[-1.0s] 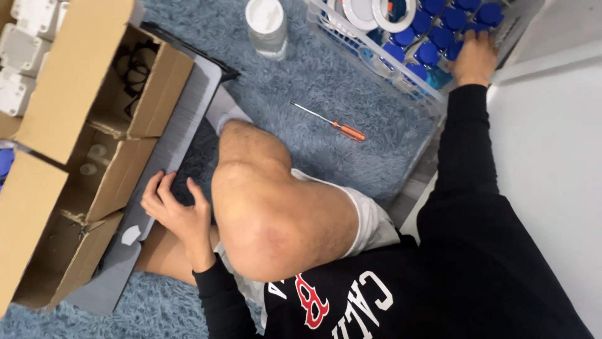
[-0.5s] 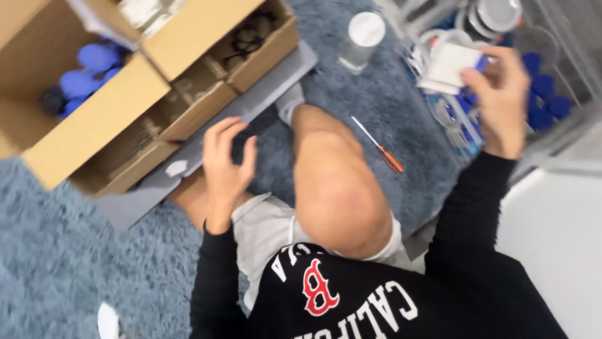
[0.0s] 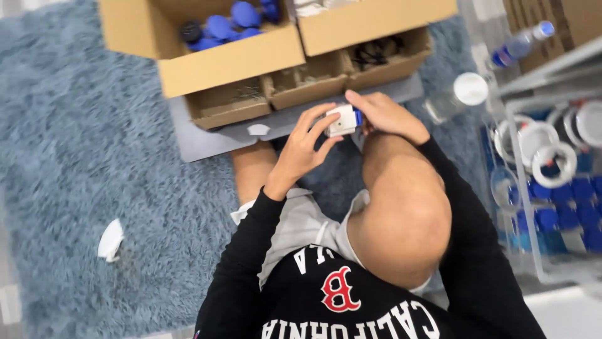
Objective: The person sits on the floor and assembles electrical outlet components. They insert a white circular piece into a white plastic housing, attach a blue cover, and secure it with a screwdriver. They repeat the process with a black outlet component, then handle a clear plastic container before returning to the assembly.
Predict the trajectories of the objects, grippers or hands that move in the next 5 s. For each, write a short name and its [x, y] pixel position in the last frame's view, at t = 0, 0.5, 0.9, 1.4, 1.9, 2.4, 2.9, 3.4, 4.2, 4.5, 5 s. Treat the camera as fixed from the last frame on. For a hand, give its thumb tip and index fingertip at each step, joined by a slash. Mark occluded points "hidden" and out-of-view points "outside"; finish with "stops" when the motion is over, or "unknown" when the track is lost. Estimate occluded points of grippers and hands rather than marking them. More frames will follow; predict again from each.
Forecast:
white outlet housing with blue cover: [343, 120] [317, 116] [318, 116] stops
small white circular piece: [339, 121] [312, 115] [312, 115] [313, 117] [314, 117] [314, 117] [313, 118] [309, 118] [278, 103] [284, 97] hidden
left hand: [341, 136]/[341, 113] [313, 127]/[312, 103] [311, 119]/[313, 108] [318, 122]/[315, 105] [322, 123]/[317, 110] [323, 123]/[319, 105] [311, 126]/[312, 108] [316, 122]/[313, 107] [287, 112]/[277, 97] [275, 92]/[290, 86] [320, 104]/[320, 99]
right hand: [351, 96]/[358, 125] [332, 130]/[325, 97] [332, 130]/[325, 98] [331, 132]/[327, 101] [332, 131]/[328, 103] [334, 129]/[329, 102] [334, 137]/[326, 104] stops

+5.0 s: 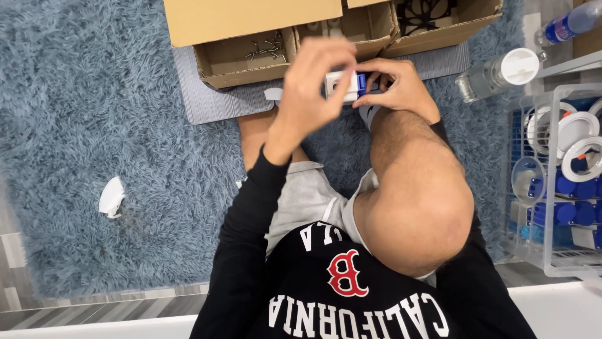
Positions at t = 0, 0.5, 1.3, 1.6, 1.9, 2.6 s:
orange-handled screwdriver: hidden hidden [437, 176] [454, 176] [508, 163] [430, 102]
left hand: [350, 70]/[352, 63] [357, 96]/[356, 72] [362, 97]/[353, 74] [361, 94]/[353, 74] [355, 96]/[351, 74] [353, 98]/[350, 75]
right hand: [359, 111]/[355, 72] [418, 112]/[420, 105] [439, 199]/[448, 195] [470, 200]/[467, 195] [517, 176]/[526, 168] [484, 102]/[483, 96]

